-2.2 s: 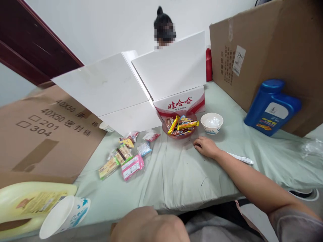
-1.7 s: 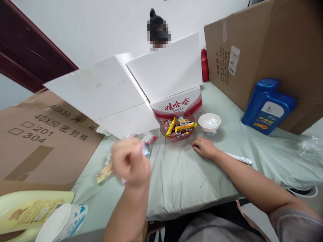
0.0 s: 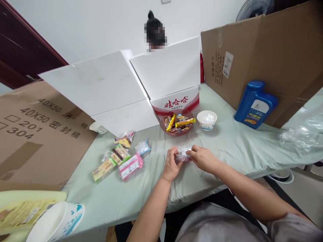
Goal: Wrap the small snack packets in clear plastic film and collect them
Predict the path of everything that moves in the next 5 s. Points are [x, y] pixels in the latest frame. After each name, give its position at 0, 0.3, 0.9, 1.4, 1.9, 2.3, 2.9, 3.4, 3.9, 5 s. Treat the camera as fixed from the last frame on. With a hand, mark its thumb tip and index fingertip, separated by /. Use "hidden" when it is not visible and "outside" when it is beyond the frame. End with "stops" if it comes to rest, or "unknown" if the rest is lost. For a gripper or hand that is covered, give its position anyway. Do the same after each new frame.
red snack packet: [184, 155] [188, 154] [183, 156] [191, 147] [191, 147] [190, 148] [193, 144] [191, 152] [180, 114] [185, 116]
clear plastic film sheet: [184, 153] [187, 152] [185, 151] [187, 144] [194, 150] [193, 158] [195, 167] [196, 165] [194, 158] [192, 168]
left hand: [182, 159]/[179, 149] [181, 159]/[178, 146] [171, 152]/[170, 151] [166, 151]/[165, 151] [168, 152]/[168, 152] [170, 155]/[172, 155] [180, 160]/[178, 146] [187, 165]/[184, 151] [183, 161]/[181, 153] [175, 199]/[179, 198]
right hand: [193, 157]/[188, 154] [216, 149]/[211, 147] [198, 144]/[196, 144] [202, 149]/[199, 147] [198, 177]/[194, 174] [193, 152]/[191, 147] [195, 140]/[193, 136] [193, 154]/[186, 146] [182, 116]/[181, 112] [221, 183]/[213, 183]

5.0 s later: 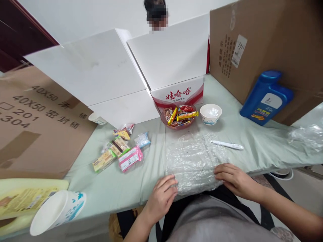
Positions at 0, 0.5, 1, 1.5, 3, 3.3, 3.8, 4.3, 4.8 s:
clear plastic film sheet: [193, 163] [188, 163] [186, 160] [187, 160] [187, 158] [190, 157] [189, 156] [187, 160] [193, 172]
left hand: [174, 193]/[178, 192] [168, 171]/[169, 172] [166, 163]/[167, 165] [171, 166]/[170, 163] [167, 155]/[168, 155] [185, 166]/[188, 157] [185, 167]/[186, 154] [180, 180]/[178, 160] [169, 192]/[174, 190]
right hand: [222, 179]/[213, 179] [209, 151]/[205, 151] [202, 150]/[201, 149] [204, 147]/[202, 147] [197, 148]/[200, 138] [204, 140]/[203, 134] [195, 164]/[191, 147] [200, 173]/[194, 151] [227, 178]/[221, 178]

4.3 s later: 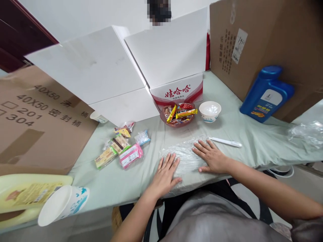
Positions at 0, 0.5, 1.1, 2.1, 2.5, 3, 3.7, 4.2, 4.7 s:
clear plastic film sheet: [186, 157] [192, 169] [188, 161] [188, 162] [195, 164] [183, 157] [184, 155] [189, 149] [188, 149]
left hand: [179, 176]/[177, 157] [168, 188]/[173, 186] [164, 164]/[162, 160] [186, 174]/[184, 166] [193, 175]/[194, 167] [186, 178]/[183, 162] [189, 176]/[192, 169] [185, 152]/[188, 153] [184, 148]/[187, 145]
right hand: [198, 170]/[193, 148] [225, 175]/[219, 175] [212, 152]/[210, 150] [219, 175]/[211, 162] [221, 185]/[216, 190] [178, 147]/[173, 150] [178, 144]/[179, 143] [183, 138]/[184, 136] [191, 181]/[186, 159]

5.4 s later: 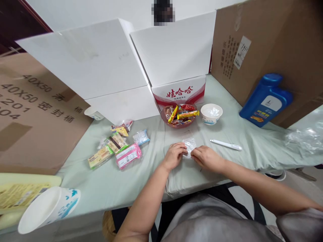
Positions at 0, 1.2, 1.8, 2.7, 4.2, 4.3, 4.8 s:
clear plastic film sheet: [189, 147] [189, 145] [185, 129] hidden hidden hidden hidden
light blue snack packet: [141, 138] [141, 138] [141, 138] [141, 138] [185, 144] stops
clear plastic film sheet: [141, 136] [141, 136] [141, 136] [141, 136] [185, 142] [185, 142] [183, 144]
white pen-shaped utility knife: [226, 145] [226, 145] [226, 145] [226, 145] [193, 138] [201, 134] [216, 130]
left hand: [182, 152]/[188, 152] [185, 153]/[188, 152] [178, 133]/[183, 132] [202, 125]/[202, 121] [184, 150]/[182, 138] [185, 150]/[183, 138] [184, 146]/[183, 139]
right hand: [192, 156]/[192, 156] [191, 139]/[190, 138] [191, 138]/[190, 138] [192, 141]/[189, 137] [193, 142]/[191, 140] [201, 137]/[199, 136] [187, 146]/[181, 142]

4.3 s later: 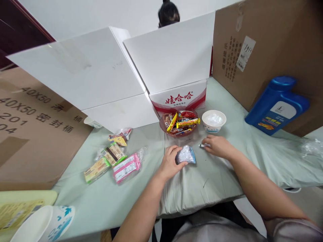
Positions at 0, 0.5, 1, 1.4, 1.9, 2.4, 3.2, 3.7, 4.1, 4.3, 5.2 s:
light blue snack packet: [186, 155] [184, 158] [180, 152] [181, 157] [182, 148] [181, 147] [188, 151] [189, 154] [172, 137] [175, 129] [177, 130]
clear plastic film sheet: [186, 153] [184, 157] [178, 153] [181, 156] [183, 148] [182, 148] [188, 163] [189, 171] [187, 168] [188, 168] [187, 177]
white pen-shaped utility knife: [203, 145] [219, 141] stops
left hand: [186, 162]/[183, 149] [185, 158]/[183, 150] [170, 151]/[168, 146] [177, 155]/[176, 151] [162, 152]/[165, 147] [173, 155]/[177, 156] [174, 166]/[168, 144] [186, 161]/[188, 151] [167, 143]/[166, 135] [173, 131]/[172, 126] [182, 181]/[180, 160]
right hand: [204, 147]/[201, 145] [187, 159]/[181, 154] [192, 151]/[189, 150] [185, 161]/[179, 149] [204, 141]/[199, 138] [196, 153]/[193, 153] [204, 165]/[198, 139] [190, 164]/[185, 144] [196, 149]/[192, 138] [195, 150]/[192, 139] [194, 174]/[191, 154]

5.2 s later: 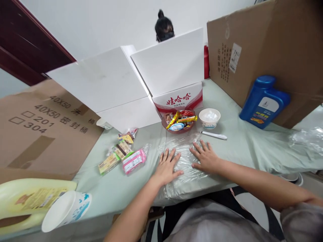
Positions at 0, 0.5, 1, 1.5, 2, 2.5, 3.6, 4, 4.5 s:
clear plastic film sheet: [186, 167] [189, 171] [190, 167] [188, 168] [188, 158] [187, 158] [188, 159] [191, 161] [196, 171]
left hand: [182, 172]/[180, 154] [176, 160]/[179, 154] [167, 165]/[167, 156] [165, 186]/[167, 187] [166, 157]/[164, 153] [163, 156]/[160, 153] [188, 171]/[186, 155] [173, 178]/[171, 162] [171, 189]/[175, 189]
right hand: [192, 165]/[190, 148] [201, 161]/[199, 157] [211, 167]/[207, 150] [220, 181]/[216, 183] [210, 147]/[208, 141] [209, 148]/[209, 141] [194, 163]/[194, 147] [215, 178]/[209, 156] [228, 177]/[224, 177]

